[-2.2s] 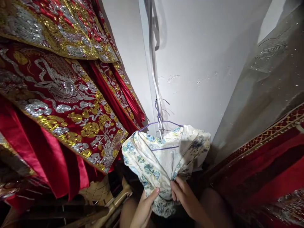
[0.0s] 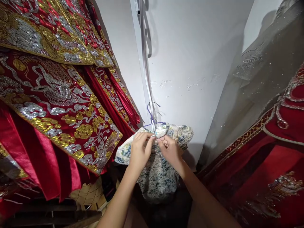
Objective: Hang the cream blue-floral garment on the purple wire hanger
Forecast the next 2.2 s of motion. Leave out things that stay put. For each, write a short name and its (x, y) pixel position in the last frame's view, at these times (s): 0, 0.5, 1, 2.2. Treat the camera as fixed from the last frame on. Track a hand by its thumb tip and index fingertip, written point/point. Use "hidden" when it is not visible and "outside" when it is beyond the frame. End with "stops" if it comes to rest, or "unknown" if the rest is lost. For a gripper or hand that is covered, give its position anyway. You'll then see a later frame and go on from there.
cream blue-floral garment: (156, 160) (157, 157) (175, 176) (152, 177)
right hand: (158, 140)/(161, 146) (161, 165)/(165, 170) (174, 167)/(166, 175) (172, 149)/(178, 152)

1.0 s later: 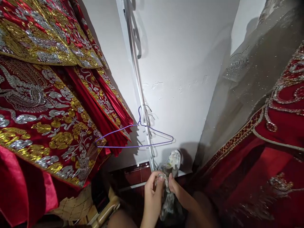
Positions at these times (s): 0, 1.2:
cream blue-floral garment: (169, 184) (144, 187)
left hand: (162, 175)/(164, 178) (110, 179)/(114, 172)
right hand: (168, 174)/(159, 183) (165, 154)/(171, 158)

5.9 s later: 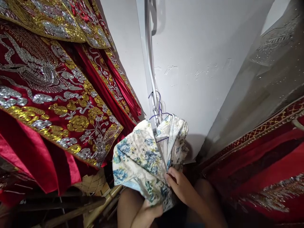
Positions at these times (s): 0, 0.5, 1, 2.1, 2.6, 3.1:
cream blue-floral garment: (150, 161) (155, 151) (158, 150) (159, 148) (178, 164) (174, 188)
right hand: (165, 176)/(171, 182) (162, 177)/(166, 188) (163, 131)/(163, 138) (163, 161)/(167, 169) (182, 160)/(179, 172) (171, 167)/(169, 168)

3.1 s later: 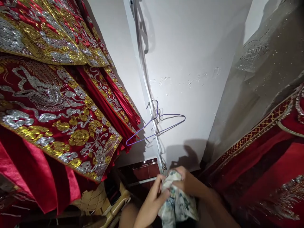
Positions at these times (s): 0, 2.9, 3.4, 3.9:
cream blue-floral garment: (177, 199) hidden hidden (154, 167)
purple wire hanger: (156, 125) hidden hidden (150, 133)
right hand: (172, 176)/(171, 178) (198, 180)/(176, 155) (199, 212)/(182, 198) (166, 183)/(172, 194)

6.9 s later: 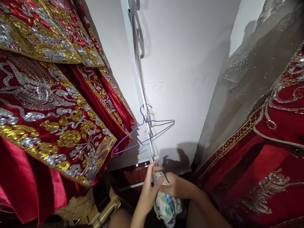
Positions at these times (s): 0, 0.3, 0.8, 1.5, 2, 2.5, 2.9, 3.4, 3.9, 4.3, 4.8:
cream blue-floral garment: (166, 199) (153, 188) (149, 181) (162, 172) (163, 171) (158, 170) (157, 163) (137, 195) (163, 162) (159, 169) (146, 167)
purple wire hanger: (145, 131) (145, 131) (145, 131) (149, 132) (147, 130) (147, 129) (123, 129) (129, 179) (163, 125) (153, 133) (153, 133)
left hand: (163, 179)/(163, 168) (142, 197)/(143, 194) (124, 175)/(123, 178) (124, 140)/(124, 138) (123, 139)/(123, 145) (126, 140)/(124, 141) (126, 128)/(127, 136) (153, 138)/(153, 149) (121, 170)/(136, 168) (148, 187)/(144, 178) (151, 192)/(146, 181)
right hand: (161, 187)/(163, 188) (159, 147)/(152, 137) (173, 154)/(178, 154) (184, 139)/(182, 140) (183, 137)/(177, 139) (188, 139)/(180, 139) (178, 153)/(168, 144) (178, 161)/(175, 168) (207, 135)/(202, 134) (200, 152)/(195, 153) (158, 177)/(163, 188)

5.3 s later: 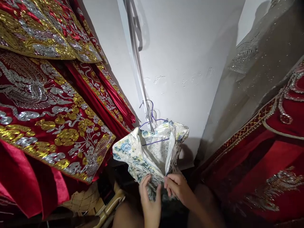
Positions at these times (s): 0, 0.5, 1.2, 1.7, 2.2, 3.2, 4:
cream blue-floral garment: (152, 157) (157, 156) (153, 159) (157, 156) (164, 154) (166, 195) (147, 186)
left hand: (157, 185)/(149, 177) (163, 183)/(165, 187) (130, 134)/(130, 136) (116, 138)/(117, 142) (132, 152)/(133, 148) (166, 167)/(167, 169) (126, 185)/(124, 191)
right hand: (163, 177)/(165, 190) (159, 133)/(158, 140) (159, 149)/(162, 158) (167, 168)/(171, 180) (168, 170)/(172, 182) (164, 188)/(161, 182) (153, 143)/(153, 144)

